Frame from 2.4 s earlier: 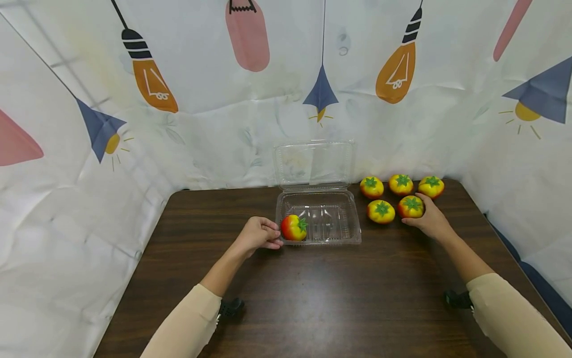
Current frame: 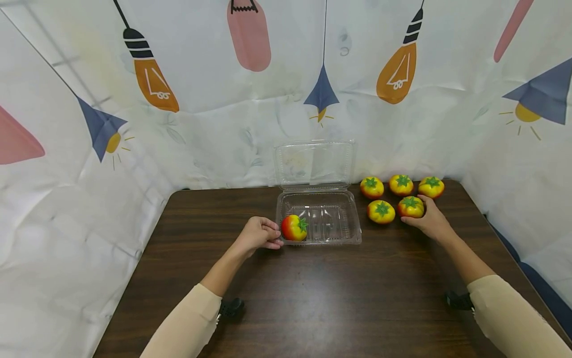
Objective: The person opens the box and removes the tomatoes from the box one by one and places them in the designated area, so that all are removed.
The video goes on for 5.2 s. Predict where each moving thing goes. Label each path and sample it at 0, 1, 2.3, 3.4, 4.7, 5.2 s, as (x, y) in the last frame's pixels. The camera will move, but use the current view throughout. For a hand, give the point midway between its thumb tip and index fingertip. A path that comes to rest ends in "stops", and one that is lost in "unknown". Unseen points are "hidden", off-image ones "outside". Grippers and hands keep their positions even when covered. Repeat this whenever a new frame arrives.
right hand: (407, 207) (411, 197) (344, 208) (298, 222) (280, 229) (280, 230)

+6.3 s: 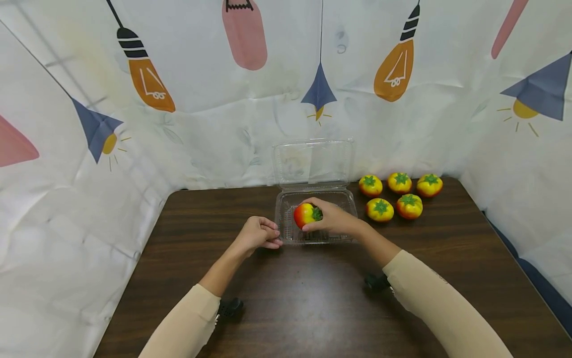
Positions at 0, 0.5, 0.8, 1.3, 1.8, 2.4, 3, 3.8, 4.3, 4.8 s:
red and yellow tomato: (308, 216) (328, 211) (345, 208) (369, 206) (396, 204) (427, 201) (445, 203) (444, 206) stops
right hand: (292, 219) (313, 213) (331, 209) (358, 205) (388, 201) (421, 200) (437, 201) stops

